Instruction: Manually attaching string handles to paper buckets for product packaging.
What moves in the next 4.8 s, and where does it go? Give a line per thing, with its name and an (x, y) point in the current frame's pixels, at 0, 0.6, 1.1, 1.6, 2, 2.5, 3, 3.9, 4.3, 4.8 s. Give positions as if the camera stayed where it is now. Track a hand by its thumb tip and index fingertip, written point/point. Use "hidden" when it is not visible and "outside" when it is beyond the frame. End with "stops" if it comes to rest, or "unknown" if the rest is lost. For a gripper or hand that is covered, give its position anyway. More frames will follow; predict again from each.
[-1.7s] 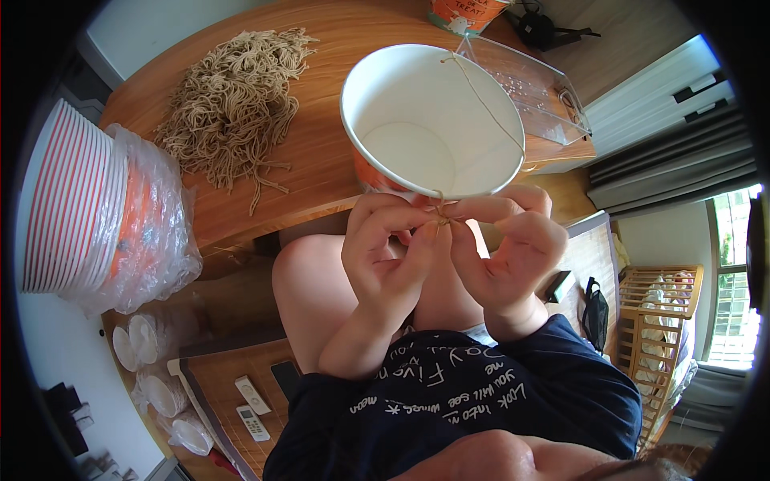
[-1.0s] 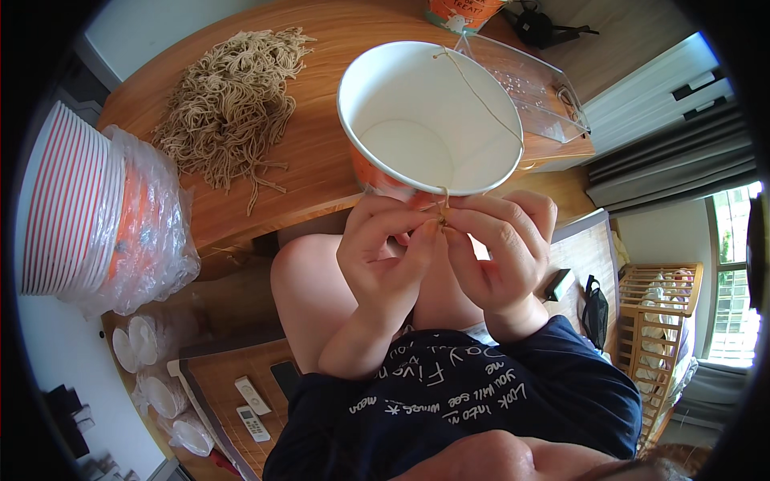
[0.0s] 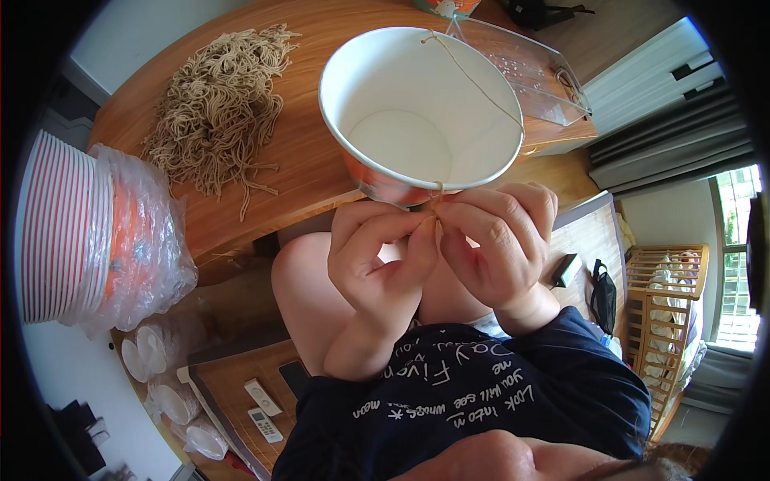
tan twine string: (487, 95) (488, 95) (487, 97) (489, 98) (489, 98) (492, 98) (491, 97) (491, 97) (495, 95) (508, 102)
left hand: (426, 225)/(421, 214) (433, 223)/(427, 212) (435, 221)/(427, 212) (431, 226)/(424, 217) (433, 219)/(424, 210) (433, 218)/(426, 208) (437, 214)/(428, 208) (437, 214)/(431, 205) (429, 206)/(438, 197) (446, 198)/(464, 188)
right hand: (444, 222)/(445, 200) (454, 218)/(458, 201) (451, 225)/(450, 198) (457, 219)/(459, 202) (475, 213)/(473, 203) (449, 223)/(471, 205) (468, 213)/(477, 202) (454, 220)/(467, 200) (468, 214)/(471, 204) (473, 218)/(472, 209)

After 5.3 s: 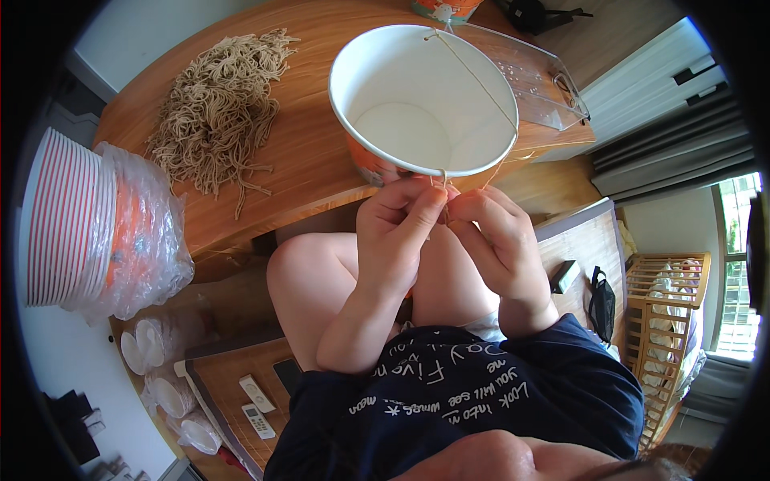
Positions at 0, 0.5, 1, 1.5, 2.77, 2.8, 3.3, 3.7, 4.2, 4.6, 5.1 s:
orange paper bucket with white inside: (422, 106) (422, 106) (422, 106) (422, 106) (430, 108) (430, 107) (425, 95) (428, 105) (430, 96) outside outside
tan twine string: (505, 117) (512, 121) (511, 125) (505, 138) (495, 148) (495, 147) (514, 106) (505, 120) (497, 121) (517, 2) outside
left hand: (433, 191)/(445, 189) (422, 180)/(443, 181) (442, 202)/(448, 190) (435, 193)/(445, 190) (428, 184)/(460, 198) (427, 182)/(458, 198) (416, 182)/(425, 181) (407, 190)/(401, 190) (406, 165)/(388, 167) (355, 213)/(346, 200) (332, 250)/(330, 245)
right hand: (459, 222)/(456, 219) (479, 213)/(469, 204) (462, 223)/(461, 201) (460, 231)/(459, 220) (474, 248)/(486, 239) (476, 248)/(488, 240) (515, 158)/(521, 153) (492, 77)/(479, 74) (474, 92)/(449, 66) outside unknown

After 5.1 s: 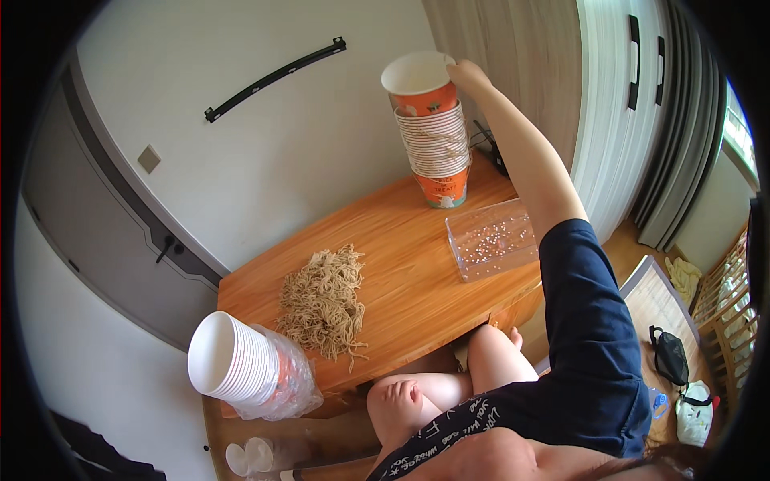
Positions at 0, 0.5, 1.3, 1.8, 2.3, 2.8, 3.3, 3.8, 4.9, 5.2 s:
orange paper bucket with white inside: (420, 84) (426, 104) (424, 106) (422, 108) (422, 108) (422, 108) (422, 108) (422, 108) hidden hidden
orange paper bucket with white inside: (213, 352) (213, 352) (213, 352) (213, 352) (213, 352) (212, 349) (210, 346) (176, 327) (405, 302) (404, 303)
tan twine string: hidden hidden hidden hidden hidden hidden hidden (329, 314) (487, 333) (457, 360)
left hand: (413, 389)/(411, 385) (414, 388)/(414, 385) (414, 388)/(413, 384) (339, 416)/(337, 410) (225, 408)/(202, 387) (224, 383)/(223, 379) (222, 381)/(216, 375) (202, 378)/(190, 373) (443, 330)/(441, 310) (462, 375)/(458, 362)
right hand: (449, 66)/(451, 66) (452, 95)/(452, 93) (454, 93)/(459, 94) (361, 261)/(361, 255) (323, 307)/(323, 300) (326, 309)/(325, 305) (329, 314)/(320, 304) (326, 315)/(322, 311) (491, 330)/(492, 324) (473, 345)/(475, 331)

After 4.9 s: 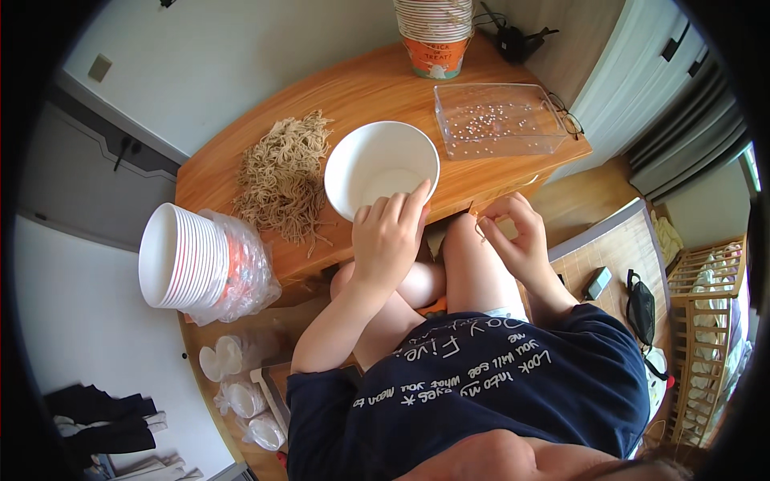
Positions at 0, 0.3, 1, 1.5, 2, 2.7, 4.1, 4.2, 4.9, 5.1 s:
tan twine string: (478, 225) (438, 251) (406, 281) (397, 293) (406, 270) (418, 262) (400, 218) (400, 218) (402, 232) (400, 235)
left hand: (425, 212)/(425, 187) (442, 270)/(439, 254) (387, 257)/(395, 241) (365, 259)/(377, 263) (390, 272)/(396, 281) (417, 266)/(423, 275) (405, 230)/(407, 234) (406, 230)/(406, 232) (405, 244)/(412, 240) (400, 248)/(406, 243)
right hand: (483, 221)/(485, 215) (459, 236)/(463, 219) (419, 306)/(419, 302) (416, 315)/(416, 310) (416, 268)/(423, 246) (417, 257)/(418, 239) (398, 207)/(385, 206) (399, 208)/(386, 206) (422, 257)/(421, 244) (416, 264)/(415, 235)

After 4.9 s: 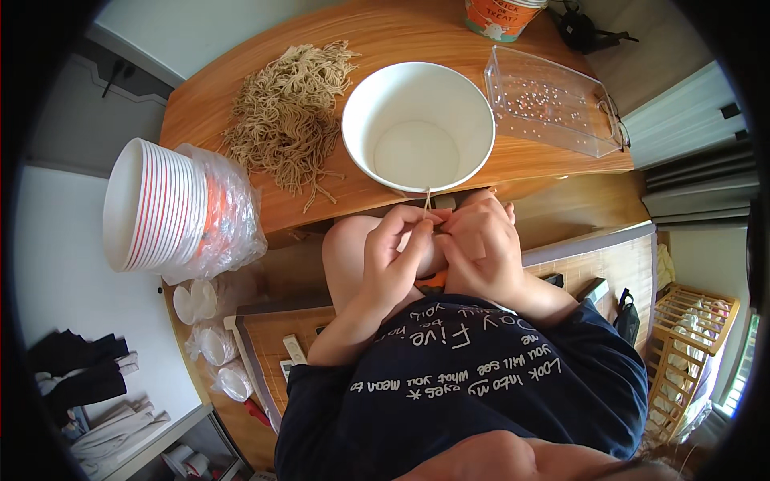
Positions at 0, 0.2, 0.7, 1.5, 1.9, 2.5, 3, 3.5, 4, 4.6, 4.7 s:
tan twine string: (428, 207) (424, 209) (443, 230) (436, 222) (437, 225) (424, 226) (419, 220) (412, 225) (414, 232) stops
left hand: (430, 223)/(438, 219) (423, 226)/(430, 221) (437, 230)/(436, 222) (435, 236)/(431, 229) (446, 253)/(443, 230) (422, 242)/(418, 230) (406, 243)/(403, 237) (410, 240)/(400, 237) (405, 244)/(401, 236) stops
right hand: (446, 241)/(450, 228) (435, 246)/(442, 213) (452, 264)/(465, 251) (462, 239)/(481, 230) (455, 243)/(471, 237) (439, 236)/(459, 237) (421, 244)/(432, 234) (417, 247)/(429, 238) (419, 238)/(425, 231) (427, 226)/(465, 227) (427, 226)/(464, 226)

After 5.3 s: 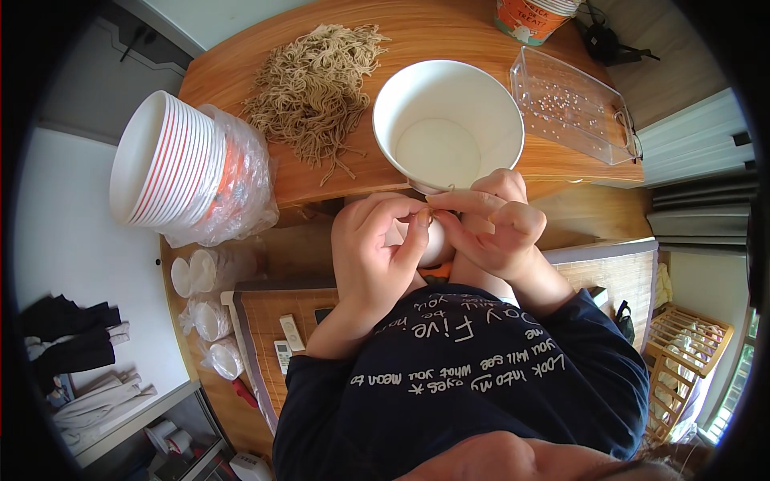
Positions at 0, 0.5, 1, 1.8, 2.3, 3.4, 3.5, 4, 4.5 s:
tan twine string: (432, 209) (435, 207) (439, 211) (444, 209) (456, 219) (453, 233) (456, 235) (460, 249) (464, 251)
left hand: (426, 213)/(417, 212) (426, 215)/(420, 209) (421, 215)/(419, 209) (443, 217)/(446, 199) (460, 212)/(459, 206) (460, 232)/(455, 233) (460, 229)/(457, 230) (451, 204)/(444, 214) (475, 203)/(378, 142)
right hand: (444, 208)/(489, 204) (447, 204)/(481, 204) (449, 210)/(488, 206) (463, 215)/(489, 213) (470, 242)/(507, 224) (462, 272)/(476, 251) (465, 275)/(480, 256) (469, 296)/(492, 281) (470, 319)/(474, 305)

